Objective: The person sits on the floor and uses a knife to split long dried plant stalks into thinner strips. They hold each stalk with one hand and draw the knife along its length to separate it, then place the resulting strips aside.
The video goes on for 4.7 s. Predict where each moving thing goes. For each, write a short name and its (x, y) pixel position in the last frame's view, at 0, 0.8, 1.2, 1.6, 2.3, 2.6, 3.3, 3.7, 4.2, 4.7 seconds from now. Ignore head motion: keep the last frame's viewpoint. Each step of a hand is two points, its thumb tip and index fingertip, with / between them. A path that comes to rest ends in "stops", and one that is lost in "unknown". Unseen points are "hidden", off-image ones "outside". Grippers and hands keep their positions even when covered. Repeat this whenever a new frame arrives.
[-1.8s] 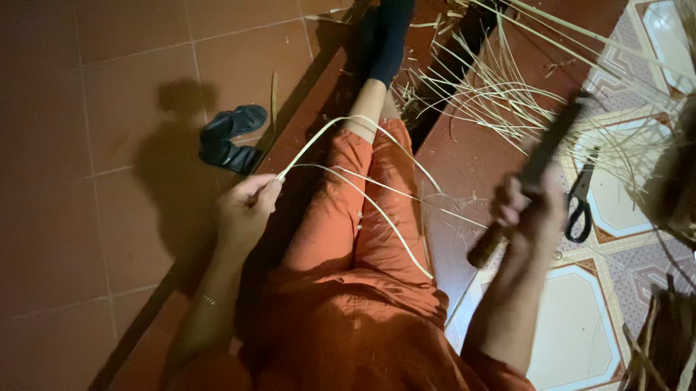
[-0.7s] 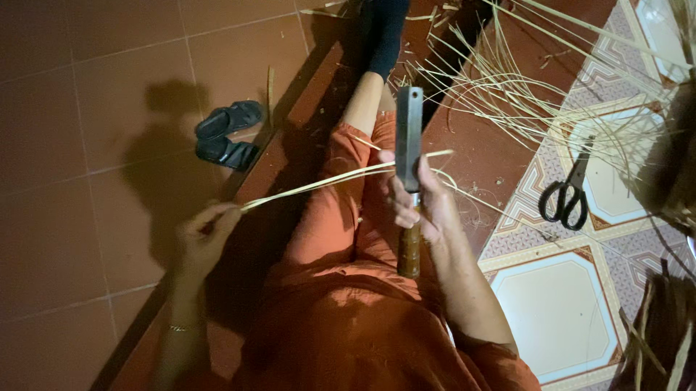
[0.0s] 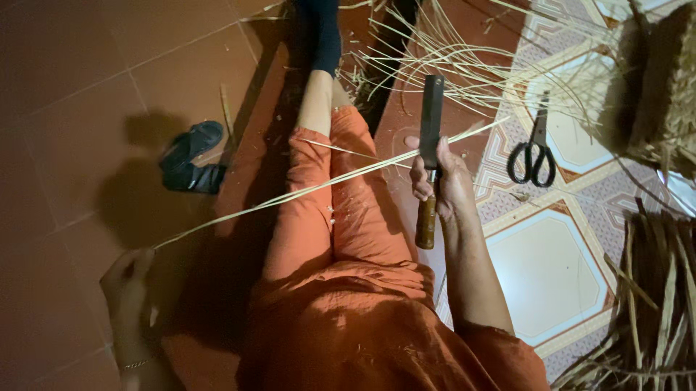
knife with wooden handle: (430, 159) (438, 171) (447, 175) (490, 195) (519, 253) (528, 247) (522, 250) (461, 258) (412, 209) (401, 162)
pair of split plant strips: (337, 179) (370, 177) (396, 174) (360, 156) (473, 71) hidden hidden hidden hidden hidden
long thin plant strip: (468, 179) (468, 179) (468, 179) (468, 179) (468, 179) (468, 179) (510, 170) (510, 151) (420, 169) (185, 175)
left hand: (149, 252)/(148, 252) (308, 195)/(302, 172) (315, 191)/(316, 189) (287, 185)/(290, 181) (468, 68)/(470, 73) (504, 103)/(525, 63) (374, 172)/(371, 172) (366, 177)/(367, 172) (262, 210)/(264, 204) (132, 289)/(140, 290)
right hand: (450, 137)/(411, 143) (457, 152)/(419, 159) (465, 155)/(430, 160) (511, 179)/(478, 183) (541, 249)/(512, 235) (550, 242)/(520, 230) (542, 242)/(522, 232) (467, 238)/(455, 215) (416, 190)/(411, 166) (398, 126)/(387, 100)

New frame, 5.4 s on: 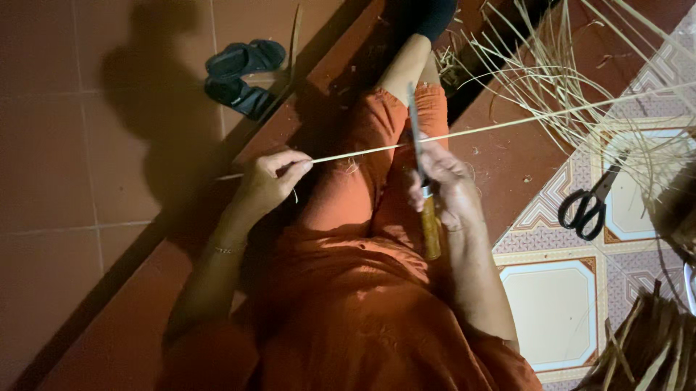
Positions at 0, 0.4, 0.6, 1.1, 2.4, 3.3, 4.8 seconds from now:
knife with wooden handle: (422, 174) (573, 179) (581, 189) (628, 243) (631, 286) (622, 271) (629, 274)
long thin plant strip: (457, 134) (547, 146) (559, 150) (611, 197) (613, 256) (598, 243) (613, 258)
left hand: (306, 165)/(309, 162) (242, 141)/(232, 149) (310, 162)/(301, 142) (294, 107)/(296, 93) unknown
right hand: (424, 157)/(414, 135) (589, 164)/(578, 147) (608, 176)/(596, 163) (651, 241)/(645, 230) (653, 281)/(651, 268) (657, 276)/(651, 259) (660, 274)/(653, 257)

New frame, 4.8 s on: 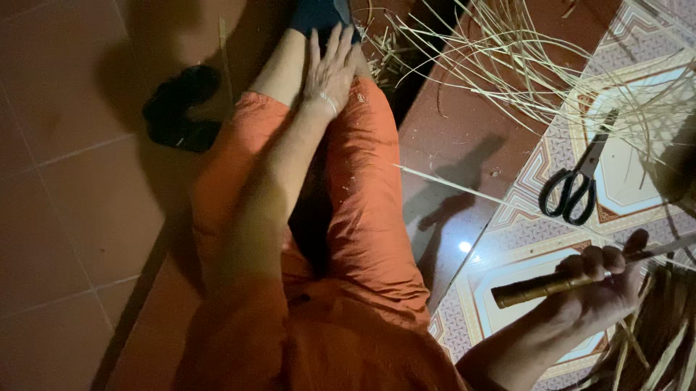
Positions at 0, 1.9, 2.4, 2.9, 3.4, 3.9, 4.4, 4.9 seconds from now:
knife with wooden handle: (609, 264) (566, 225) (575, 196) (574, 204) (542, 215) (398, 252) (378, 243) (382, 211)
long thin plant strip: (598, 235) (565, 192) (543, 184) (535, 188) (516, 160) (480, 98) (541, 121) (505, 91)
right hand: (643, 262)/(634, 244) (606, 205)/(604, 185) (610, 190)/(602, 164) (596, 194)/(584, 187) (555, 211)/(551, 178) (402, 245)/(403, 195) (380, 237)/(381, 195) (386, 217)/(399, 179)

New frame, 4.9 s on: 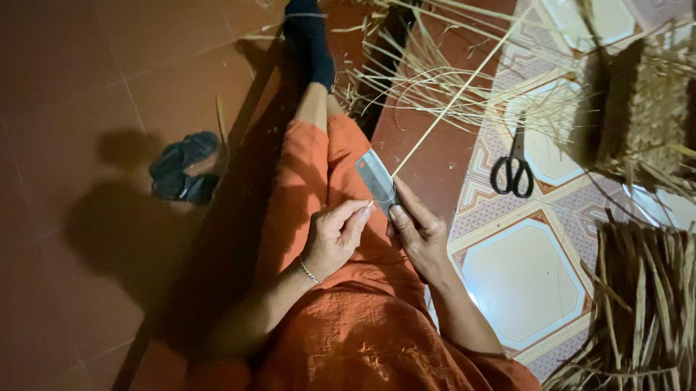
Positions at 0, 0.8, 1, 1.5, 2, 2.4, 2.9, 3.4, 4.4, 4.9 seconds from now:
knife with wooden handle: (389, 206) (464, 238) (362, 226) (362, 225) (473, 254) (511, 236) (509, 225) (530, 225) (539, 227) (536, 229)
long thin plant strip: (457, 96) outside outside (175, 100) (379, 105) (472, 77) (436, 88) (442, 84) (428, 88) (479, 111)
left hand: (365, 211)/(368, 207) (263, 166)/(267, 161) (263, 162)/(260, 150) (271, 162)/(266, 159) (407, 164)/(409, 162) (503, 165)/(506, 158) (492, 171)/(496, 171) (504, 184)/(506, 184) (510, 176)/(506, 174) (537, 179)/(540, 178)
right hand: (394, 210)/(397, 179) (485, 202)/(479, 192) (356, 223)/(358, 189) (357, 222)/(348, 173) (488, 244)/(487, 201) (541, 217)/(530, 193) (529, 205)/(523, 187) (540, 206)/(546, 194) (563, 209)/(565, 199) (571, 217)/(533, 208)

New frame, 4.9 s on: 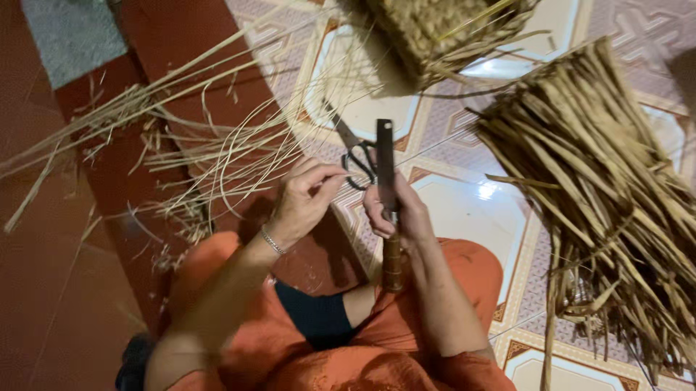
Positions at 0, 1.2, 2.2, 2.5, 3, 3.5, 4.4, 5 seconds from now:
knife with wooden handle: (388, 204) (389, 228) (407, 207) (404, 202) (389, 198) (408, 181) (383, 209) (383, 229)
long thin plant strip: (223, 195) (216, 207) (227, 153) (176, 129) (210, 151) (217, 162) (242, 187) (244, 192)
left hand: (338, 179)/(339, 174) (349, 188)/(347, 187) (367, 203)/(361, 189) (248, 130)/(271, 127) (123, 114)/(135, 92) (250, 160)/(242, 162) (342, 189)/(339, 185) (343, 195)/(344, 190)
right hand: (401, 170)/(373, 185) (405, 199)/(366, 183) (427, 178)/(402, 163) (421, 173)/(401, 182) (398, 165)/(379, 160) (426, 155)/(404, 159) (404, 184)/(368, 160) (402, 204)/(363, 186)

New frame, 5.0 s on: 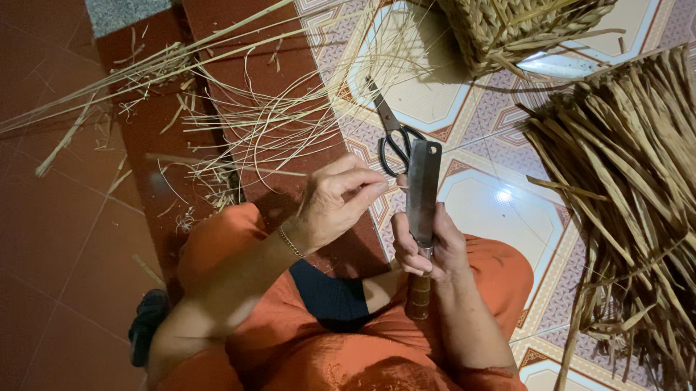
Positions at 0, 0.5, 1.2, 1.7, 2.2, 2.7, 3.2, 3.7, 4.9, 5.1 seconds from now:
knife with wooden handle: (421, 228) (423, 233) (422, 231) (421, 230) (419, 227) (413, 228) (411, 227) (406, 225) (414, 223) (416, 224)
long thin plant strip: (277, 172) (267, 171) (273, 177) (272, 177) (260, 168) (263, 172) (269, 178) (275, 190) (261, 178) (261, 178)
right hand: (446, 203)/(403, 178) (447, 207)/(404, 185) (446, 206)/(406, 187) (445, 206)/(402, 190) (440, 205)/(402, 188) (432, 205)/(391, 189) (432, 205)/(394, 188) (424, 204)/(389, 181) (435, 197)/(395, 178) (435, 196)/(395, 178)

